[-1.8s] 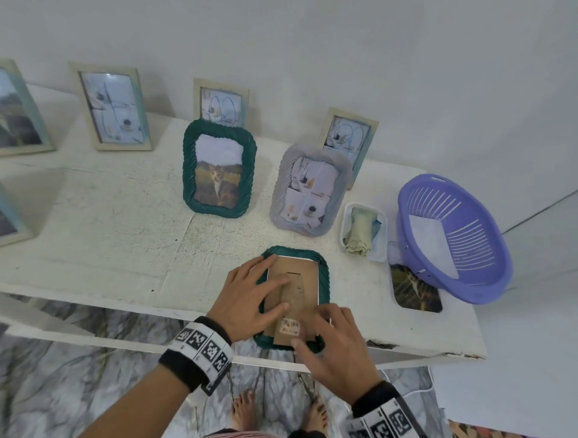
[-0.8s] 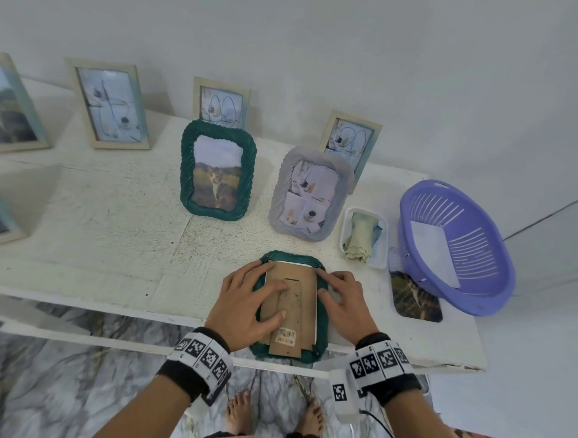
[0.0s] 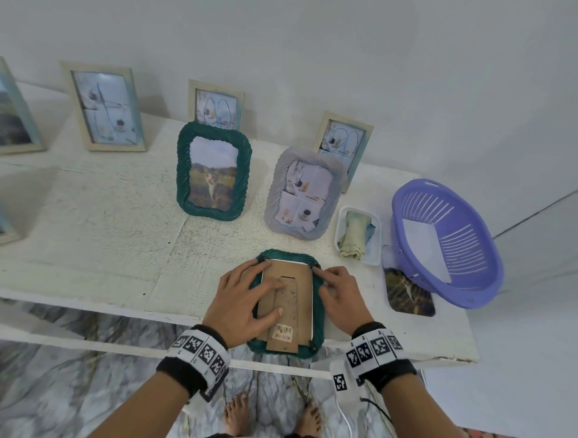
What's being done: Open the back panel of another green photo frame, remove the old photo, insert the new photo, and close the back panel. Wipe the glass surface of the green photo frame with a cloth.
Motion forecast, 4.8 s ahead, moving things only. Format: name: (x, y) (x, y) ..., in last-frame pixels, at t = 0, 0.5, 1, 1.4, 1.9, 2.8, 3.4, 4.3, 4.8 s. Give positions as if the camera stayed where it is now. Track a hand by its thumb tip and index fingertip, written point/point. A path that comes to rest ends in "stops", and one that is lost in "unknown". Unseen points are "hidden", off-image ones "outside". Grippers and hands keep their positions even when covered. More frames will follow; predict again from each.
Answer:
pale green cloth: (355, 235) (355, 235) (355, 235) (355, 235) (355, 235) (355, 235) (356, 222) (274, 264) (278, 271)
left hand: (281, 310)/(283, 286) (277, 300)/(274, 266) (270, 280)/(263, 257) (270, 281)/(264, 257) (244, 240)/(264, 240) (265, 315)/(257, 260) (263, 344)/(257, 267) stops
right hand: (321, 286)/(313, 269) (287, 311)/(289, 289) (287, 312)/(290, 288) (286, 314)/(289, 290) (263, 295)/(291, 275) (323, 271)/(329, 266) (356, 236)/(363, 222) (274, 271)/(272, 271) (278, 286)/(274, 280)

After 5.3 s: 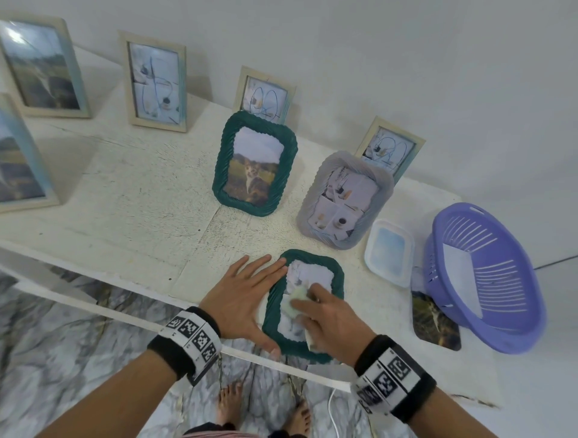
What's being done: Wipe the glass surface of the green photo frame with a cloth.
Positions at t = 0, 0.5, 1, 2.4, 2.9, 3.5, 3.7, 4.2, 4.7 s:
pale green cloth: (301, 303) (307, 316) (321, 328) (305, 319) (310, 305) (314, 282) (298, 276) (387, 246) (383, 251)
right hand: (303, 313)/(294, 307) (312, 325)/(304, 323) (324, 332)/(315, 331) (306, 323)/(297, 321) (316, 306)/(306, 302) (319, 287)/(315, 283) (298, 296)/(294, 284) (393, 245)/(390, 232) (340, 303)/(349, 280)

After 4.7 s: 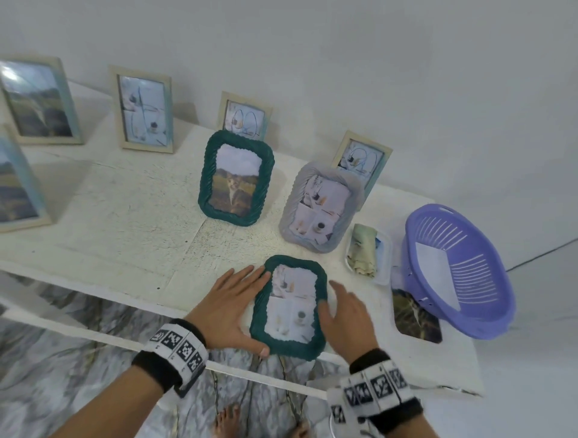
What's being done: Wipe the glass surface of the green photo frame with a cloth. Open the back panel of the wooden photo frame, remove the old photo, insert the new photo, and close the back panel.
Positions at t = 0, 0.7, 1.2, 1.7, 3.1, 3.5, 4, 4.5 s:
green woven photo frame with still-life picture: (290, 307) (314, 340) (289, 296) (173, 230) (130, 161) stops
light wooden photo frame: (13, 182) (13, 182) (13, 182) (13, 182) (13, 182) outside (32, 190) (186, 238)
cat photo print: (11, 184) (11, 184) (11, 184) (11, 184) (11, 184) outside (33, 191) (186, 238)
left hand: (271, 349)/(268, 269) (335, 393)/(299, 309) (307, 326)/(278, 265) (181, 263)/(150, 191) (82, 203)/(87, 168) outside outside (159, 240)/(136, 183)
right hand: (321, 301)/(330, 280) (342, 332)/(314, 327) (294, 312)/(296, 304) (204, 214)/(190, 220) (147, 161)/(169, 180) (59, 189)/(64, 198) (33, 171)/(37, 174) (194, 217)/(189, 226)

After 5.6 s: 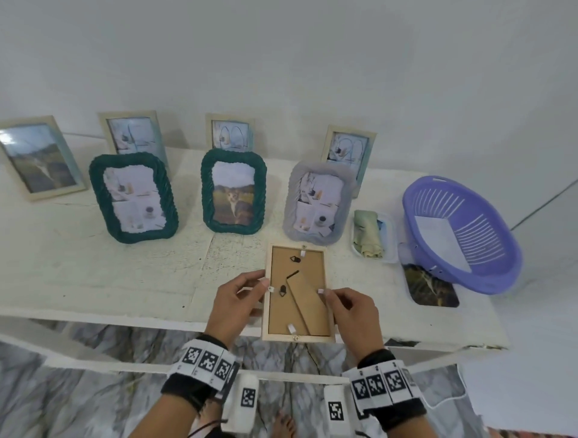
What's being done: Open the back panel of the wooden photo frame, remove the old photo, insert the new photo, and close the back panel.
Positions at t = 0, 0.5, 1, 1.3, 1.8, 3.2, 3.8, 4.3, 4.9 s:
brown back panel of wooden frame: (298, 292) (303, 296) (304, 295) (303, 296) (304, 296) (302, 297) (301, 294) (302, 294) (332, 285)
left hand: (265, 282)/(266, 273) (280, 292)/(274, 278) (279, 291)/(275, 278) (283, 293)/(275, 279) (287, 283)/(275, 282) (281, 288)/(275, 278) (282, 288)/(275, 278) (281, 286)/(275, 278) (276, 287)/(274, 278)
right hand: (326, 290)/(323, 298) (330, 299)/(319, 291) (328, 298)/(331, 281) (329, 296)/(332, 278) (330, 301)/(331, 282) (314, 265)/(314, 253) (300, 342)/(298, 335) (303, 312)/(320, 301) (335, 302)/(351, 290)

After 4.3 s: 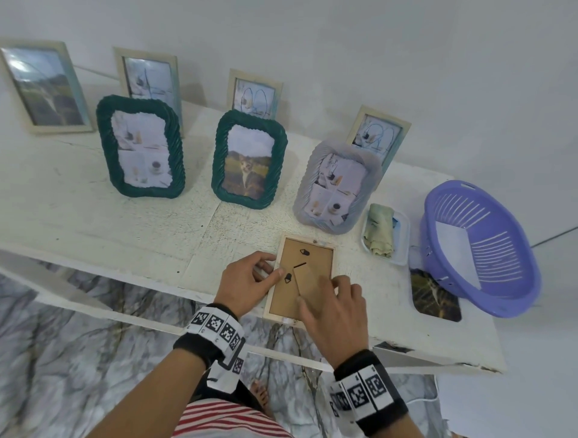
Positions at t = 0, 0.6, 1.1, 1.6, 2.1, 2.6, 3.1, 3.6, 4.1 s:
brown back panel of wooden frame: (302, 281) (334, 277) (362, 299) stops
cat photo print: hidden (299, 281) (299, 281) (298, 278) (300, 277) (308, 274) (304, 263) (312, 259) (409, 277)
left hand: (282, 269)/(277, 259) (276, 268)/(276, 259) (275, 269)/(275, 259) (276, 269)/(277, 259) (277, 269)/(276, 258) (278, 258)/(278, 251) (286, 258)/(283, 238) (302, 250)/(315, 260) (397, 269)/(393, 272)
right hand: (300, 300)/(319, 291) (335, 295)/(353, 286) (344, 301)/(362, 288) (276, 308)/(303, 251) (278, 301)/(308, 246) (284, 305)/(321, 245) (327, 279)/(361, 242) (321, 279)/(331, 250) (464, 297)/(467, 288)

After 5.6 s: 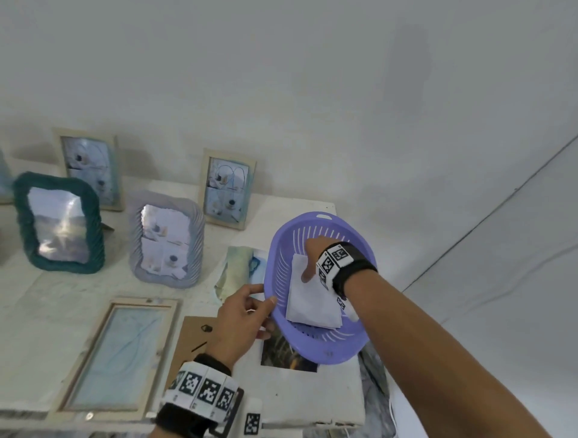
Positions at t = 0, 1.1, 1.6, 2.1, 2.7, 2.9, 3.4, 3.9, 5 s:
light wooden photo frame: (117, 358) (117, 358) (117, 358) (128, 355) (131, 354) (132, 354) (128, 355) (129, 352) (132, 352)
brown back panel of wooden frame: (194, 354) (194, 354) (194, 354) (194, 354) (193, 367) (202, 366) (158, 355) (119, 353) (117, 355)
white-backed photo print: (315, 292) (237, 283) (108, 342) (102, 360) (105, 357) (105, 357) (105, 357) hidden hidden
left hand: (273, 296)/(270, 287) (202, 282)/(205, 256) (92, 330)/(95, 322) (67, 351)/(89, 325) (70, 356)/(91, 332) stops
right hand: (304, 279)/(310, 257) (262, 245)/(249, 233) (152, 333)/(154, 316) (142, 344)/(158, 326) (177, 353)/(202, 336) (189, 363)/(217, 350) (144, 356)/(177, 345) (104, 363)/(132, 358) (163, 360)/(154, 350)

